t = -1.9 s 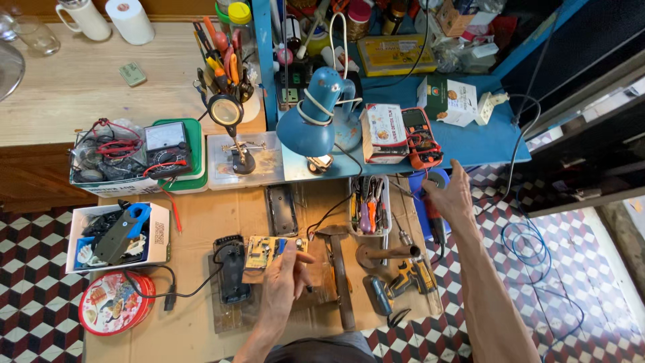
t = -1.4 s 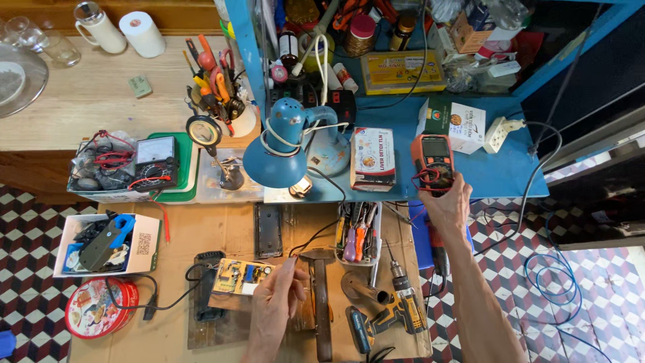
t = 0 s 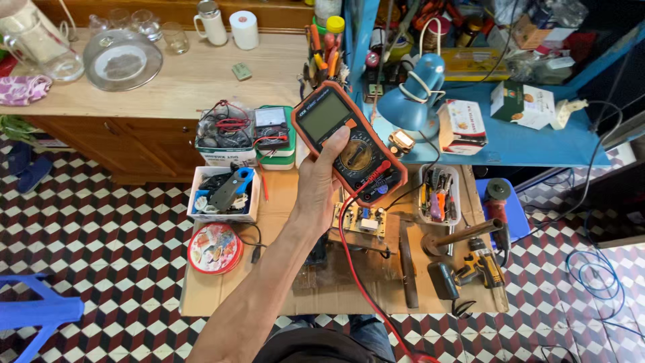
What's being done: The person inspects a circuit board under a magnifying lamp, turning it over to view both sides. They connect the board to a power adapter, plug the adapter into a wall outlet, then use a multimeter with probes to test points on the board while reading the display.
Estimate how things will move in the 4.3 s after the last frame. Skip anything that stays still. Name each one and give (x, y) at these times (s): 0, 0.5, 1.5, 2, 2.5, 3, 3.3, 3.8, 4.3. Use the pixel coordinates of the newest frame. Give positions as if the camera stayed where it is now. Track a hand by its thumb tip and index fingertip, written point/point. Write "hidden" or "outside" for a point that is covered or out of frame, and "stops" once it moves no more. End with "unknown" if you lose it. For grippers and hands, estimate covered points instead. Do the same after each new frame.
orange digital multimeter: (349, 144) (326, 204) (321, 313) (333, 319) (333, 321) (336, 327) (333, 318) (317, 307) (300, 274)
left hand: (343, 133)/(347, 130) (326, 205)/(325, 194) (316, 317)/(319, 290) (321, 302)/(333, 290) (313, 296)/(337, 288) (326, 294)/(347, 300) (323, 296)/(334, 286) (309, 314)/(310, 289) (299, 291)/(292, 269)
right hand: (511, 299)/(510, 295) (489, 324)/(486, 313) (339, 327)/(348, 333) (337, 336)/(349, 329) (335, 336)/(347, 330) (337, 346)/(339, 332) (333, 337)/(342, 329) (338, 315)/(349, 320) (322, 279)/(332, 281)

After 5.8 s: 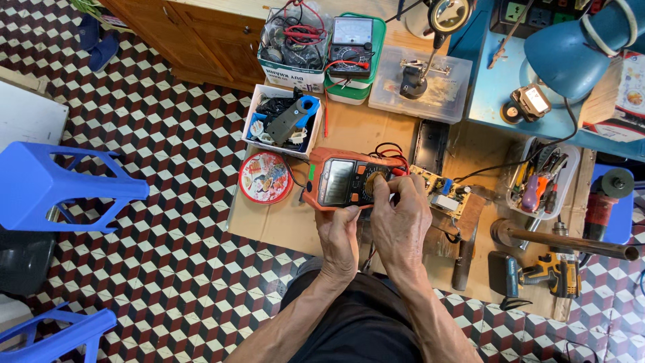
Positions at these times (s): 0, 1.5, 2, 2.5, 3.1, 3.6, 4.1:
orange digital multimeter: (353, 183) (342, 120) (346, 123) (341, 121) (339, 115) stops
red-tipped test probe with red lead: hidden (402, 255) (386, 258) (385, 247) (379, 265) (374, 256) hidden
left hand: (349, 209)/(338, 183) (331, 116)/(325, 96) (339, 113)/(334, 97) (345, 127)/(325, 108) (358, 122)/(321, 118) (315, 175)/(317, 167) (351, 264)/(364, 253)
right hand: (378, 179)/(385, 191) (391, 254)/(392, 240) (379, 257)/(377, 241) (379, 246)/(377, 231) (376, 266)/(373, 250) (370, 245)/(363, 232) (420, 275)/(402, 300)

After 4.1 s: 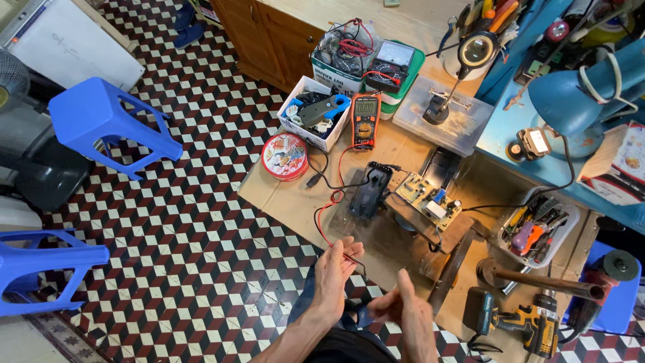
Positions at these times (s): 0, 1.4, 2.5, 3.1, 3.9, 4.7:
red-tipped test probe with red lead: hidden (412, 260) (401, 226) (387, 225) (381, 220) (391, 215)
black-tipped test probe with black lead: hidden (455, 301) (455, 257) (425, 233) hidden (479, 293)
left hand: (335, 246)/(350, 243) (413, 268)/(420, 268) (391, 238)/(400, 222) (379, 236)/(386, 225) (374, 237)/(382, 224) (396, 228)/(400, 214)
right hand: (395, 270)/(371, 294) (433, 310)/(415, 299) (455, 282)/(471, 250) (430, 252)/(429, 237) (461, 267)/(461, 249) (472, 284)/(484, 274)

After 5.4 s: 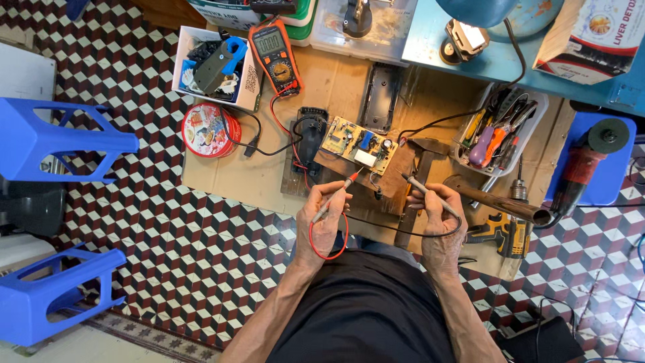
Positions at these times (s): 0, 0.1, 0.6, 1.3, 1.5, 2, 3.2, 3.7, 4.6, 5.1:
red-tipped test probe with red lead: (338, 193) (338, 193) (340, 191) (348, 190) (351, 190) (357, 187) (349, 183) (347, 179) (349, 178) (353, 184)
black-tipped test probe with black lead: (427, 193) (427, 192) (419, 189) (424, 191) (422, 185) (420, 188) (414, 202) stops
left hand: (341, 194)/(343, 187) (339, 194)/(342, 187) (345, 188)/(346, 182) (356, 189)/(354, 181) (359, 188)/(356, 180) (365, 187)/(362, 179) (357, 178)/(357, 176) (356, 173)/(358, 173) (358, 172)/(361, 173) (362, 179)/(362, 176)
right hand: (433, 193)/(427, 186) (433, 192)/(427, 186) (426, 188)/(419, 184) (426, 189)/(423, 185) (424, 186)/(423, 180) (420, 188)/(418, 181) (411, 206)/(410, 192) stops

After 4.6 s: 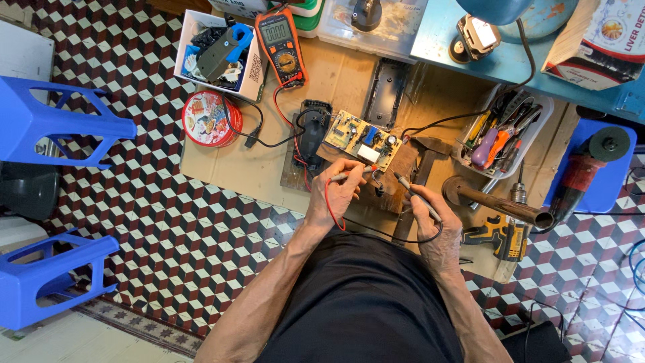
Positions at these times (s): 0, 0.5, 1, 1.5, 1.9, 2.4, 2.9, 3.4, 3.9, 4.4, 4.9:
red-tipped test probe with red lead: (351, 173) (354, 180) (357, 180) (357, 179) (357, 179) (357, 180) (346, 182) (362, 203) (439, 206) (446, 211) (400, 210)
black-tipped test probe with black lead: (417, 196) (414, 196) (414, 195) (415, 193) (416, 194) (415, 197) (422, 195) (420, 213) (433, 220) (442, 209) (394, 212)
left hand: (361, 168)/(363, 169) (364, 174)/(364, 171) (364, 176)/(364, 173) (366, 173)/(365, 171) (366, 173)/(366, 171) (364, 176)/(363, 173) (353, 176)/(357, 173) (356, 237)/(366, 210) (411, 248)/(415, 199) (290, 150)/(286, 142) (305, 121)/(308, 100)
right hand: (416, 201)/(414, 188) (414, 202)/(412, 189) (416, 203)/(412, 190) (419, 198)/(414, 188) (419, 197)/(413, 187) (417, 200)/(412, 188) (422, 198)/(417, 187) (414, 234)/(415, 208) (441, 220)/(441, 199) (439, 209)/(440, 200) (381, 208)/(394, 202)

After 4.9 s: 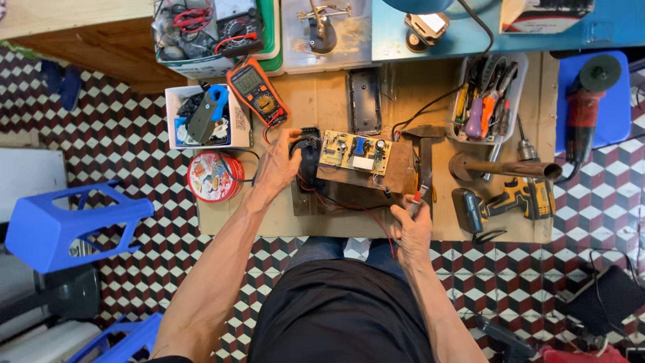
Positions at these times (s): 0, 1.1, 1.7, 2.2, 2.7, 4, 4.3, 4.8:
red-tipped test probe with red lead: (415, 204) (440, 211) (447, 205) (451, 195) (453, 196) (453, 193) (454, 194) (459, 195)
black-tipped test probe with black lead: (410, 207) (439, 200) (440, 195) (441, 183) (444, 183) (444, 180) (444, 181) (451, 182)
left hand: (299, 150)/(296, 130) (291, 145)/(291, 136) (297, 133)/(296, 125) (318, 171)/(320, 160) (330, 180)/(324, 135) (336, 179)/(326, 139) (331, 181)/(335, 135) (334, 175)/(334, 142)
right hand: (396, 207)/(407, 198) (421, 203)/(423, 198) (433, 197)/(437, 193) (434, 189)/(436, 183) (434, 191)/(438, 185) (432, 189)/(434, 183) (433, 189)/(434, 185) (438, 186)/(442, 182)

